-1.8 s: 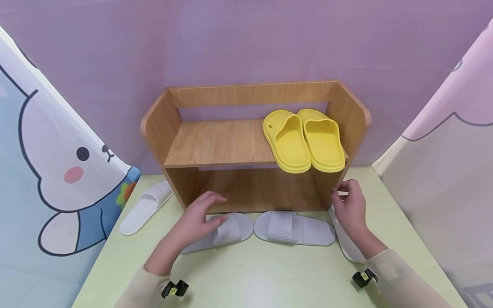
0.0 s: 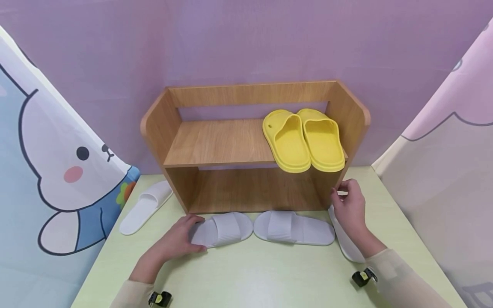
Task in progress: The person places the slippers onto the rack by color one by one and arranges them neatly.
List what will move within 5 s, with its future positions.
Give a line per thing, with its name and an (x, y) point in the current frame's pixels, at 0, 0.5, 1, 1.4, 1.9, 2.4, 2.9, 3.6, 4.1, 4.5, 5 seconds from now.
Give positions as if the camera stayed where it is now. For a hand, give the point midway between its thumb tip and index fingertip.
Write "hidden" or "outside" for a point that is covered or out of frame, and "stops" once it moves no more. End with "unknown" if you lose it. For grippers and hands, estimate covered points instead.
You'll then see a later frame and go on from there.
light gray slide slipper: (217, 232) (217, 232) (217, 232) (218, 231) (217, 225) (217, 218) (215, 208) (215, 190) (216, 171) (220, 154) (226, 141)
left hand: (203, 235) (203, 236) (203, 235) (203, 236) (201, 230) (200, 225) (197, 218) (198, 201) (200, 183) (205, 168) (213, 154)

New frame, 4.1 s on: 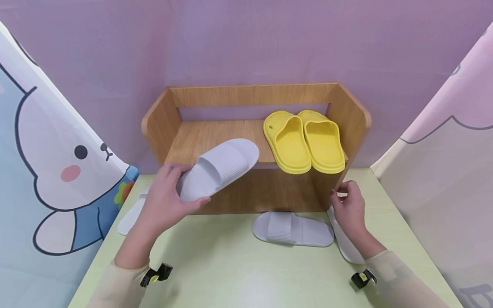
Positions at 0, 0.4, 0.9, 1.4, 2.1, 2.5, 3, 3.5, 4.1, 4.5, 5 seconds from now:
light gray slide slipper: (217, 171) (221, 154) (227, 141) (228, 137) (231, 136) (222, 134) (208, 133) (202, 134) (203, 138) (204, 142) (203, 144)
left hand: (200, 184) (205, 168) (213, 154) (218, 148) (221, 148) (212, 146) (200, 145) (196, 146) (197, 151) (200, 154) (199, 156)

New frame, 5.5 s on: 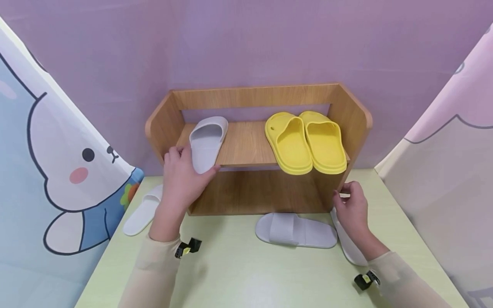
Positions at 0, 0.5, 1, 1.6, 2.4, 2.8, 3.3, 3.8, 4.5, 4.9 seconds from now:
left hand: (202, 156) (202, 155) (191, 157) (170, 173) (172, 191) (176, 193) (179, 195) stops
right hand: (338, 191) (338, 191) (338, 191) (338, 191) (338, 190) (338, 190) (338, 191) (338, 191) (341, 195) (318, 214)

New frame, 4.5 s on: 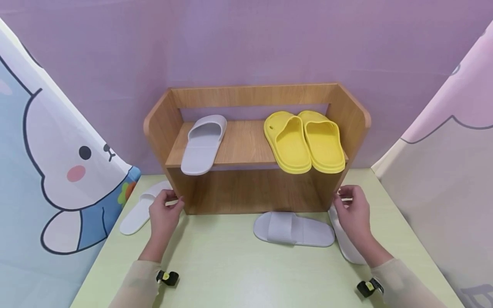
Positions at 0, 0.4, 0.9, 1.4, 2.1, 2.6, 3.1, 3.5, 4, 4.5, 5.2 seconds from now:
light gray slide slipper: (293, 229) (293, 229) (293, 229) (293, 230) (287, 230) (279, 223) (271, 220) (266, 210) (264, 195) (258, 181) (260, 154)
right hand: (338, 194) (315, 213) (303, 232) (303, 234) (299, 234) (294, 229) (287, 227) (285, 220) (284, 208) (279, 196) (278, 168)

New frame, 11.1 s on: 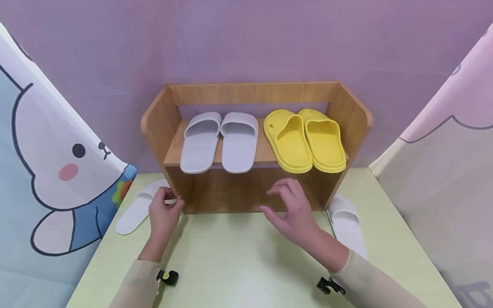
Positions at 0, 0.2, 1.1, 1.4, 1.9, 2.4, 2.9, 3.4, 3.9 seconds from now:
right hand: (263, 201) (274, 211) (327, 216) (335, 215) (341, 218) (346, 224) (349, 230) (350, 232) (353, 227)

